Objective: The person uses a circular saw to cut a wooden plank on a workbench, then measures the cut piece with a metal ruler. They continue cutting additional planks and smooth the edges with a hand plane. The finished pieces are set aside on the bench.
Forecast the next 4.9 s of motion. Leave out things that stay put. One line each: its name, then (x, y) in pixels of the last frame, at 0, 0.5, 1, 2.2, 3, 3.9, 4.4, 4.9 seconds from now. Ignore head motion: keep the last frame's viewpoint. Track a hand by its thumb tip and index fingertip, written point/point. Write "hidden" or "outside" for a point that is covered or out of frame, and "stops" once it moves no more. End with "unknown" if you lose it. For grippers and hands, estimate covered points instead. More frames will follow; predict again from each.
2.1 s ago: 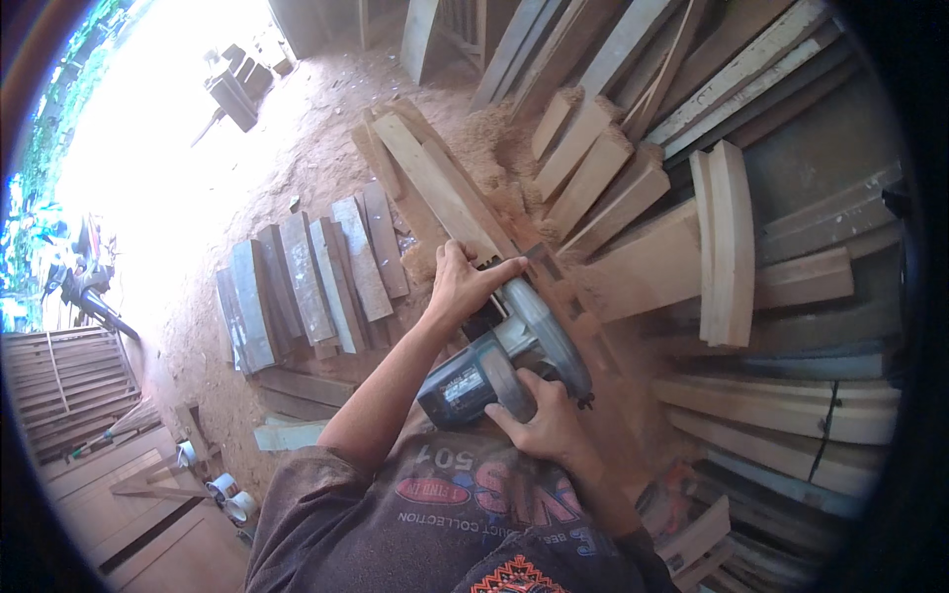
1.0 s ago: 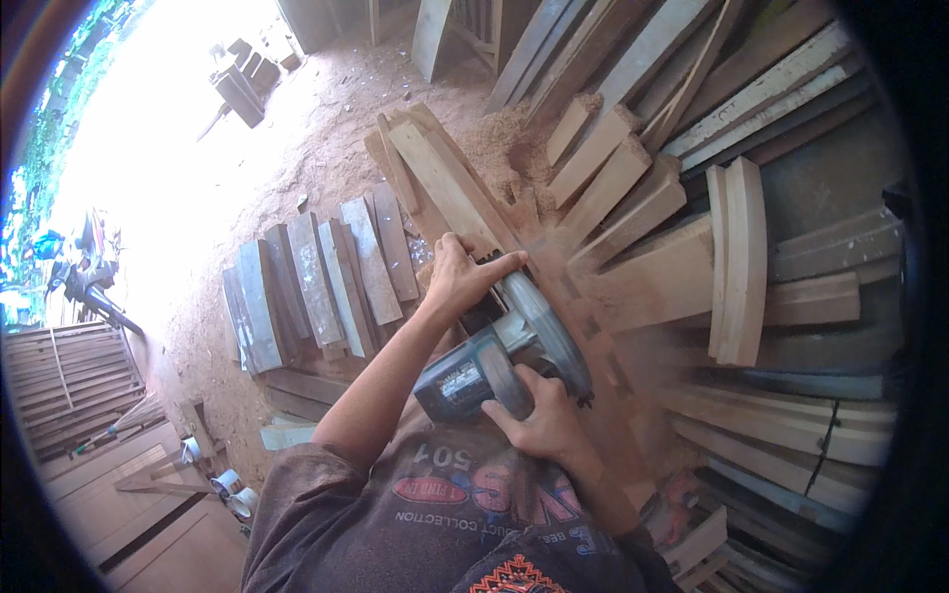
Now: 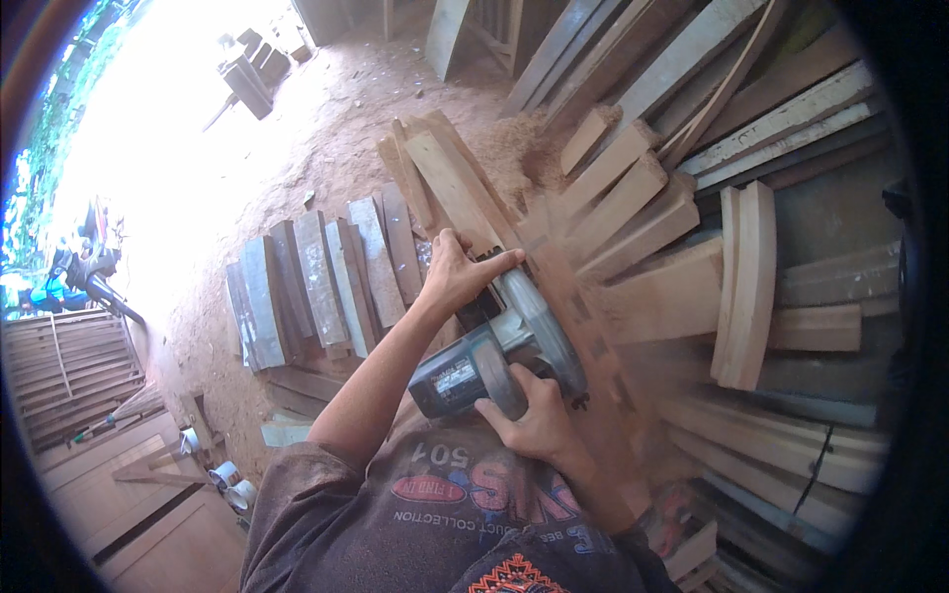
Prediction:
blue and silver circular saw: (497, 351) (489, 342) (480, 327) (455, 293) (444, 272) (428, 244) (415, 229) (406, 210)
wide pale wooden plank: (457, 193) (455, 196) (455, 199) (473, 269) (482, 250) (488, 251) (488, 292) (495, 301)
left hand: (519, 256)/(464, 249) (510, 245)/(456, 238) (472, 251)/(449, 226) (422, 226)/(416, 192) (419, 215)/(414, 182) (408, 195)/(409, 165) (392, 181)/(403, 163) (381, 161)/(394, 147)
right hand: (480, 405)/(497, 385) (473, 392)/(490, 374) (463, 378)/(482, 360) (419, 340)/(439, 320) (415, 323)/(431, 299) (395, 287)/(417, 270) (374, 262)/(398, 242) (357, 235)/(380, 216)

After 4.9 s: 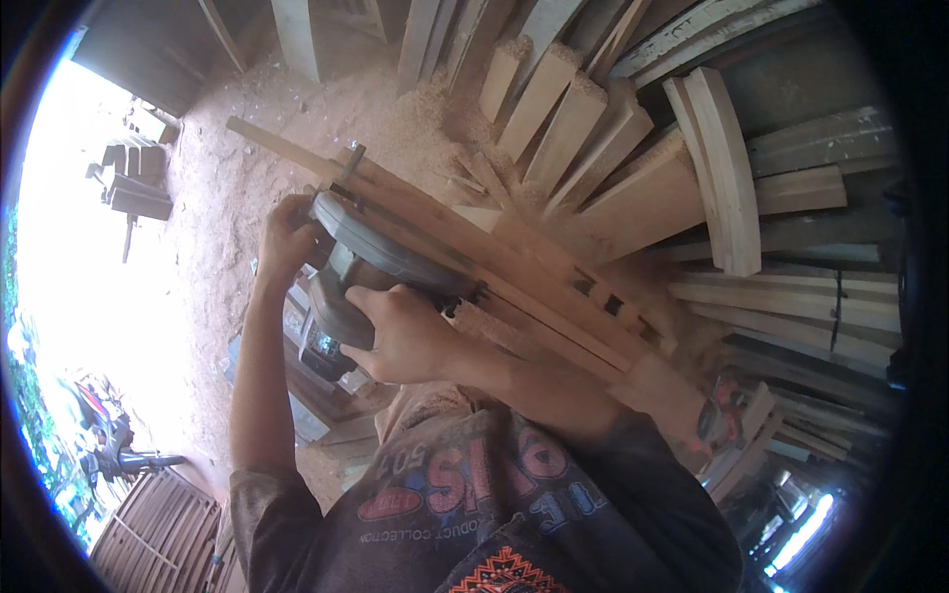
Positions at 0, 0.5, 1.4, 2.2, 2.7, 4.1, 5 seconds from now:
blue and silver circular saw: (368, 274) (329, 251) (657, 376) (679, 375) (670, 373) (681, 382) (681, 382)
wide pale wooden plank: (482, 282) (464, 268) (412, 208) (412, 208) (412, 208) (493, 212) (561, 274)
left hand: (311, 229)/(314, 204) (282, 209)/(283, 184) (488, 341)/(458, 293) (497, 407)/(477, 392) (535, 321)/(489, 308) (528, 362)/(507, 346) (607, 338)/(611, 325)
right hand: (346, 347)/(354, 312) (304, 315)/(310, 277) (658, 420)/(666, 400) (679, 398)/(685, 378) (676, 399)/(680, 380) (613, 319)/(612, 284) (730, 430)/(687, 428)

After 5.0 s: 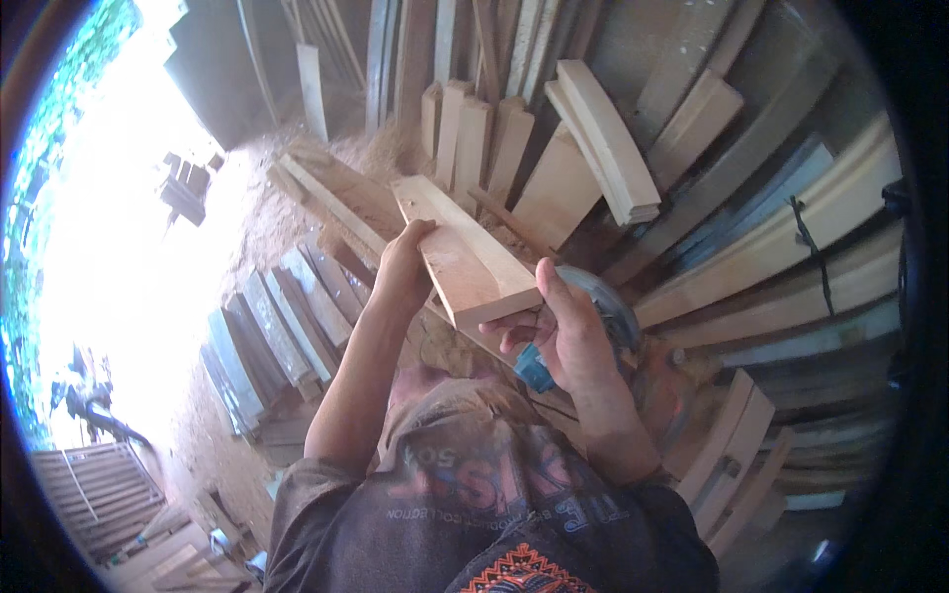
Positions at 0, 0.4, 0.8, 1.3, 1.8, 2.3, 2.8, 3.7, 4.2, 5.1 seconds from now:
wide pale wooden plank: (463, 252) (497, 265) (706, 358) (690, 474) (669, 438) (670, 419) (659, 430) (708, 469) (747, 484) hidden
long curved wooden plank: (753, 489) (753, 489) (753, 489) (753, 489) (753, 489) (753, 489) (753, 489) (749, 537) (747, 474) (298, 416)
left hand: (425, 220)/(443, 225) (500, 256)/(506, 248) (609, 484)/(628, 452) (586, 518)/(596, 504) (647, 491)/(655, 477) (646, 457)/(650, 414) (649, 447)/(655, 414) (693, 478)/(703, 454) (719, 497)/(704, 475) (336, 426)/(330, 396)
right hand: (552, 260)/(498, 280) (538, 415)/(568, 367) (571, 481)/(646, 468) (613, 524)/(649, 523) (633, 497)/(642, 483) (622, 499)/(650, 489) (676, 542)/(692, 546) (685, 578)/(689, 572) (679, 543)/(684, 527) (456, 368)/(473, 333)

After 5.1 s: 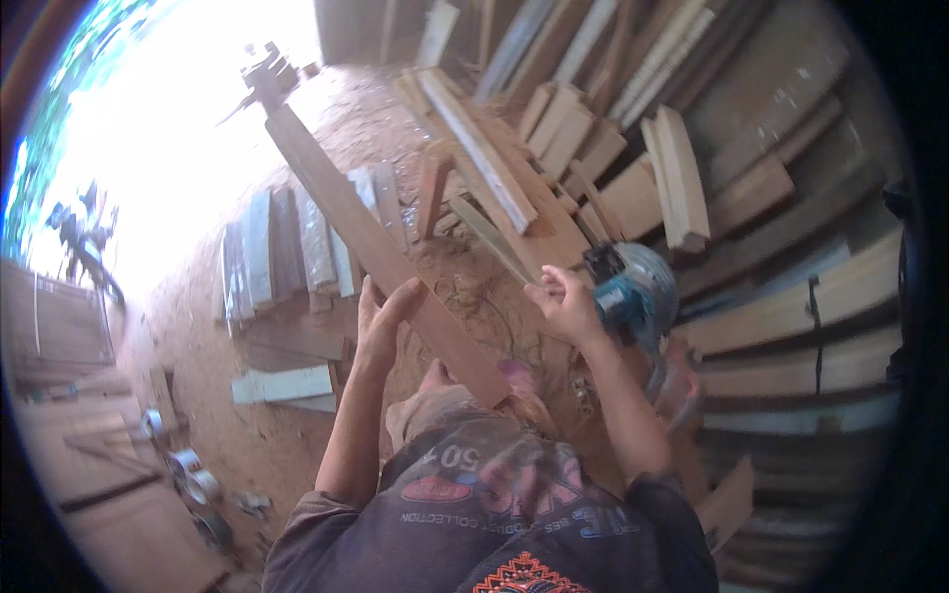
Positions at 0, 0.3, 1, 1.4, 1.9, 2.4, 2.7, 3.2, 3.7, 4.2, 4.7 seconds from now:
blue and silver circular saw: (630, 296) (630, 296) (630, 296) (630, 296) (630, 296) (630, 296) (630, 296) (630, 296) (613, 319) (616, 289) (579, 239)
narrow curved wooden piece: (477, 148) (475, 144) (637, 125) (693, 162) (685, 168) stops
long curved wooden plank: (383, 259) (324, 299) (437, 193) (460, 157) (454, 169) (510, 151) (481, 125) stops
left hand: (414, 285)/(402, 269) (342, 305)/(337, 302) (427, 197)/(429, 210) (459, 172)/(453, 181) (460, 172)/(444, 191) (523, 186)/(511, 199) (474, 192)/(473, 192) (481, 16)/(486, 5) (661, 65)/(660, 58) (550, 88)/(545, 91) (674, 256)/(672, 246)
right hand: (527, 288)/(545, 270) (515, 209)/(538, 182) (658, 198)/(662, 191) (697, 227)/(707, 210) (632, 199)/(648, 183) (547, 266)/(564, 213) (529, 228)/(538, 178) (596, 242)/(611, 220) (637, 305)/(647, 305) (620, 308)/(623, 298) (591, 295)/(602, 279)

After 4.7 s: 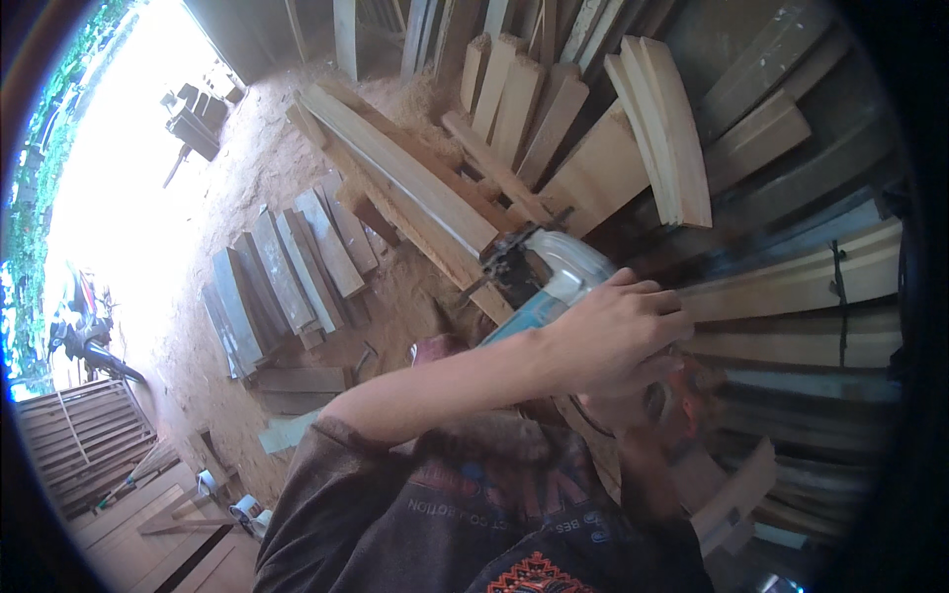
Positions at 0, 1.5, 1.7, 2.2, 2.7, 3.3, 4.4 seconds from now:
blue and silver circular saw: (552, 289) (511, 316) (511, 315) (503, 311) (495, 304) (480, 294) (462, 281)
long curved wooden plank: (400, 168) (392, 161) (390, 161) (387, 155) (385, 153) (383, 150) (374, 144)
left hand: (671, 361)/(670, 336) (511, 225)/(454, 228) (510, 224)/(452, 226) (502, 220)/(441, 220) (494, 213)/(433, 218) (479, 205)/(417, 211) (459, 191)/(405, 204)
right hand: (571, 366)/(583, 344) (511, 374)/(521, 350) (513, 371)/(523, 356) (502, 367)/(512, 345) (493, 357)/(502, 339) (475, 347)/(483, 321) (455, 334)/(465, 312)

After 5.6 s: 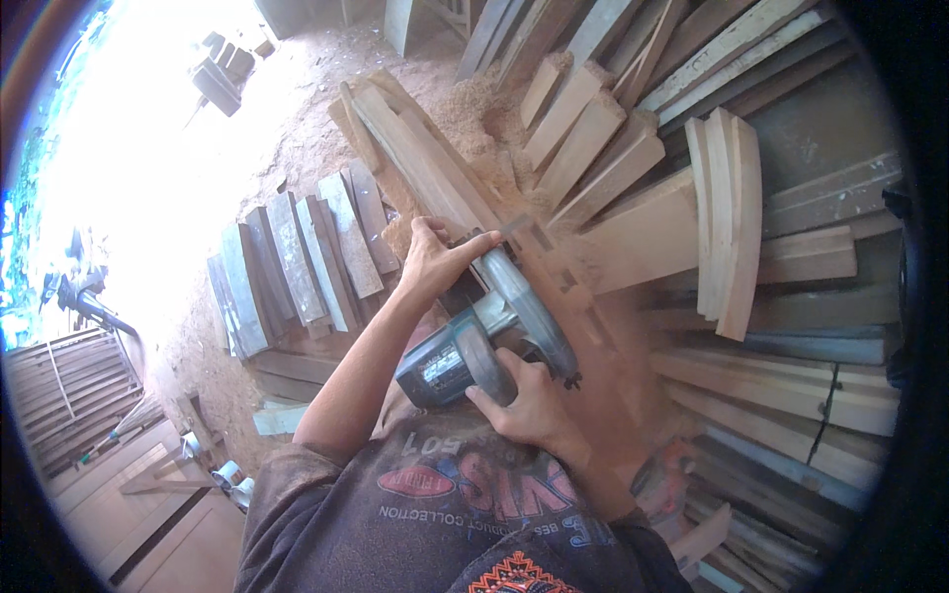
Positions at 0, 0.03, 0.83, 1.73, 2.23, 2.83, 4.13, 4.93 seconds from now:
blue and silver circular saw: (483, 329) (483, 328) (470, 325) (461, 319) (466, 316) (463, 315) (460, 309) (448, 296)
left hand: (496, 238)/(439, 230) (494, 237)/(437, 230) (428, 257)/(414, 219) (430, 254)/(416, 221) (432, 256)/(420, 219) (432, 248)/(418, 217) (434, 244)/(416, 210) (417, 231)/(405, 200)
right hand: (473, 392)/(483, 365) (471, 391)/(482, 365) (450, 390)/(463, 359) (448, 384)/(458, 365) (451, 386)/(463, 366) (449, 385)/(464, 363) (444, 384)/(460, 362) (430, 372)/(446, 348)

